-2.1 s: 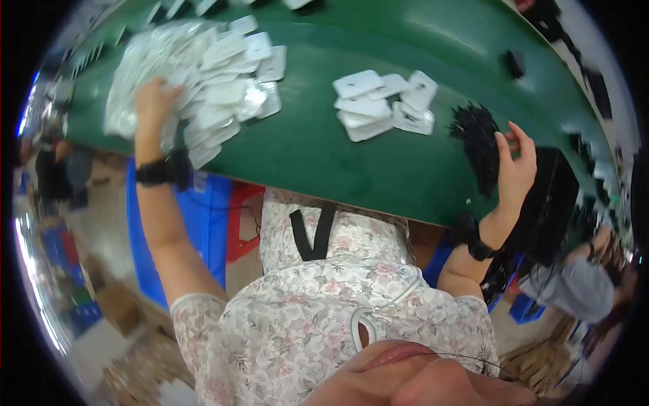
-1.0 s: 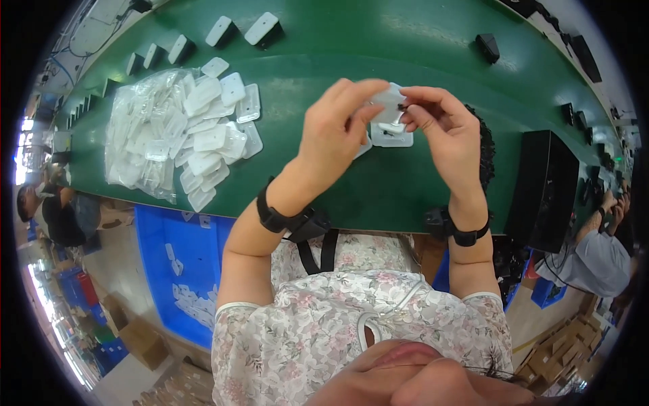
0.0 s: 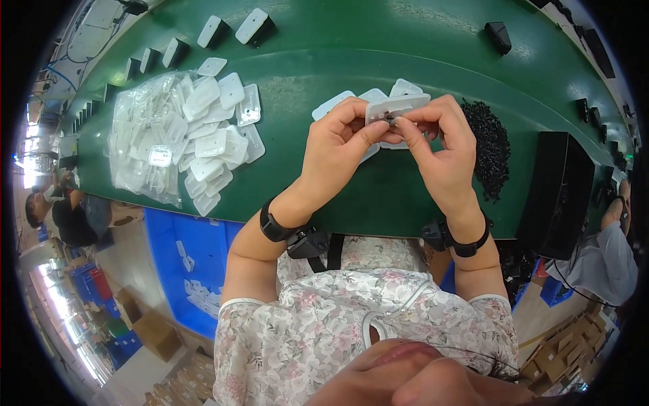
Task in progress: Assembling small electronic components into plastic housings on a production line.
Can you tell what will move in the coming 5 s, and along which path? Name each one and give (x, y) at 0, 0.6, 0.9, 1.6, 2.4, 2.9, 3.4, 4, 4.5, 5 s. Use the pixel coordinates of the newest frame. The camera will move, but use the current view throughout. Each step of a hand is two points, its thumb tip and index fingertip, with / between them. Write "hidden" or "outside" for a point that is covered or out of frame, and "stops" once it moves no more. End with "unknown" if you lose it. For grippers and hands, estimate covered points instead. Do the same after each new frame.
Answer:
translucent white plastic cover: (398, 107) (392, 109) (395, 119) (394, 123) (394, 124) (392, 124) (399, 136) (204, 223) hidden hidden
left hand: (381, 124)/(386, 113) (384, 123)/(384, 121) (386, 130)/(386, 128) (380, 128)/(385, 125) (382, 130)/(386, 123) (380, 129)/(385, 124) (385, 143)/(386, 142) (188, 221)/(190, 218) (219, 209)/(222, 212) (176, 210)/(169, 203)
right hand: (404, 124)/(411, 118) (397, 123)/(406, 122) (403, 125)/(416, 106) (401, 136)/(407, 124) (403, 134)/(406, 122) (398, 136)/(405, 122) (397, 147)/(406, 135) (423, 119)/(405, 108) (438, 103)/(421, 108) (464, 107)/(446, 107)

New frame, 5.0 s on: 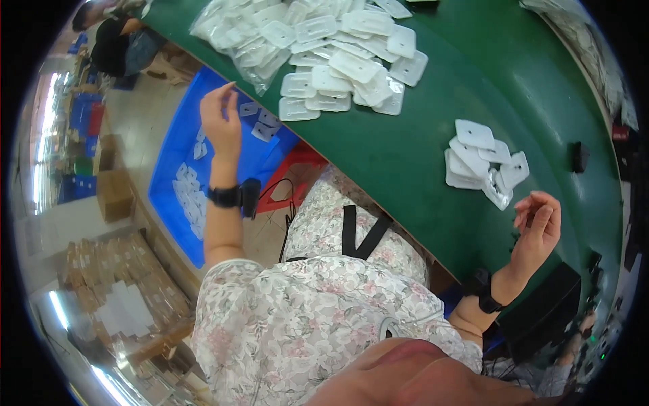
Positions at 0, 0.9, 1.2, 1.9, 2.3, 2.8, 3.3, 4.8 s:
translucent white plastic cover: hidden hidden (390, 73) (501, 184) (494, 197) (505, 168) (495, 188) (513, 172)
small black pin: hidden hidden hidden hidden (511, 177) (534, 189) (509, 182) (509, 174)
left hand: (235, 96)/(233, 85) (278, 62)/(278, 47) (375, 63)/(383, 51) (499, 180)/(519, 181) (501, 174)/(503, 174) (496, 152)/(514, 152) (499, 174)/(512, 174) (504, 172)/(501, 168)
right hand: (548, 202)/(534, 192) (542, 216)/(546, 215) (552, 192)/(553, 189) (517, 186)/(526, 183) (511, 185)/(521, 174) (540, 196)/(541, 185) (512, 188)/(521, 179) (521, 181)/(537, 179)

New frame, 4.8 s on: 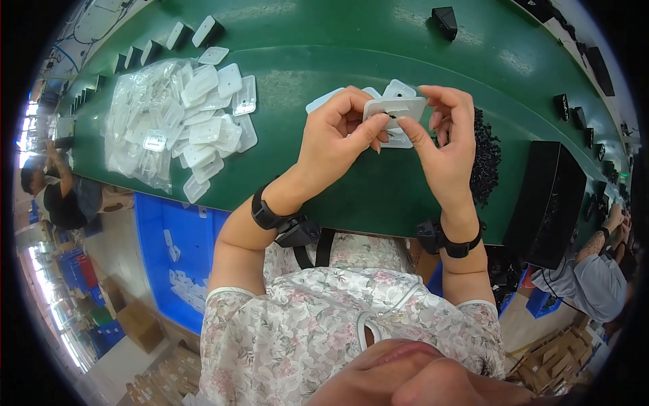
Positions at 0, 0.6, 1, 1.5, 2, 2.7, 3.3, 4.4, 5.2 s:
translucent white plastic cover: (394, 111) (383, 138) (188, 191) (223, 201) hidden hidden hidden hidden hidden
translucent white plastic cover: hidden hidden hidden hidden hidden (228, 126) (236, 95) (395, 141) (395, 111)
left hand: (385, 118)/(381, 116) (368, 157)/(367, 152) (174, 204)/(174, 198) (210, 200)/(213, 202) (163, 202)/(161, 199) (212, 133)/(229, 112) (240, 94)/(239, 90) (387, 129)/(392, 121) (380, 128)/(387, 119)
right hand: (410, 113)/(428, 97) (389, 149)/(398, 139) (384, 172)/(371, 124) (413, 134)/(396, 123) (442, 120)/(424, 115) (469, 123)/(477, 116) (465, 101)/(462, 99) (409, 129)/(412, 120) (405, 127)/(411, 123)

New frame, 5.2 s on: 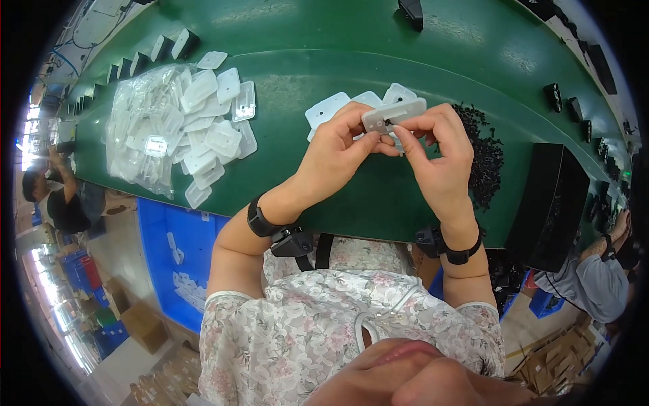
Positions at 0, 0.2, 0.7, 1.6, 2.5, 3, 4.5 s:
translucent white plastic cover: (394, 114) (398, 117) (397, 125) (245, 176) (179, 215) (218, 200) hidden
translucent white plastic cover: (198, 194) (198, 194) (198, 194) (198, 194) (198, 194) (198, 194) (212, 179)
small black pin: (388, 122) (388, 126) (391, 131) (238, 180) (177, 218) hidden hidden
left hand: (380, 131)/(386, 121) (387, 136)/(393, 125) (384, 135)/(388, 130) (226, 184)/(230, 177) (174, 225)/(176, 222) (211, 198)/(214, 198) (219, 173)/(202, 159)
right hand: (404, 130)/(411, 126) (402, 130)/(411, 127) (399, 132)/(415, 110) (434, 115)/(418, 101) (476, 85)/(457, 84) (522, 89)/(508, 88) (506, 131)/(509, 123)

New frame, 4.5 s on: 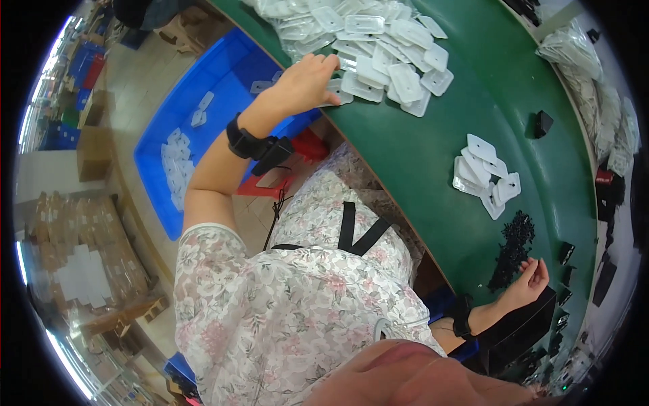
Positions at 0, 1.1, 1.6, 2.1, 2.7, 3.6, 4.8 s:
translucent white plastic cover: (336, 92) (501, 204) (519, 192) (518, 193) (519, 192) (512, 202) (280, 123)
small black pin: hidden (520, 199) (511, 193) (511, 191) (506, 190) (503, 197) hidden
left hand: (335, 93)/(336, 68) (501, 192)/(513, 193) (506, 188)/(509, 183) (502, 189)/(518, 176) (502, 190)/(508, 190) (501, 194)/(500, 195) (269, 113)/(267, 118)
right hand: (535, 260)/(539, 257) (520, 206)/(530, 198) (515, 203)/(520, 205) (515, 201)/(515, 204) (511, 199)/(514, 205) (504, 202)/(514, 205) (569, 211)/(559, 209)

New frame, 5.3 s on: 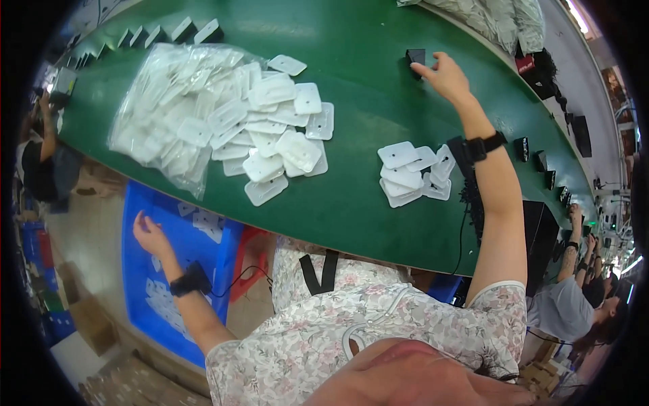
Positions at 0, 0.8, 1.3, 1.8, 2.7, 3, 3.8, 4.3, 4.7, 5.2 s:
translucent white plastic cover: (287, 65) (287, 65) (274, 68) (213, 99) hidden hidden hidden hidden hidden hidden
white plastic cover with black pin: (399, 154) (399, 154) (399, 154) (399, 154) (399, 154) (380, 133) (389, 128) (378, 129) (389, 120) (404, 109)
black plastic housing: (416, 63) (402, 86) (400, 83) (434, 105) (427, 101) (432, 101) (384, 118) (385, 123) (387, 123) (392, 116)
left hand: (148, 215)/(143, 210) (334, 114)/(343, 108) (261, 67)/(276, 57) (209, 106)/(209, 84) (332, 123)/(347, 104) (331, 124)/(371, 125) (344, 120)/(372, 101) (340, 129)/(376, 111) (354, 132)/(378, 112) (388, 103)/(387, 92)
right hand: (416, 65)/(434, 55) (434, 95)/(396, 76) (413, 88)/(401, 66) (440, 99)/(438, 104) (425, 105)/(430, 91) (433, 105)/(435, 88) (394, 124)/(389, 105) (397, 128)/(390, 110) (399, 126)/(389, 106) (405, 99)/(395, 88)

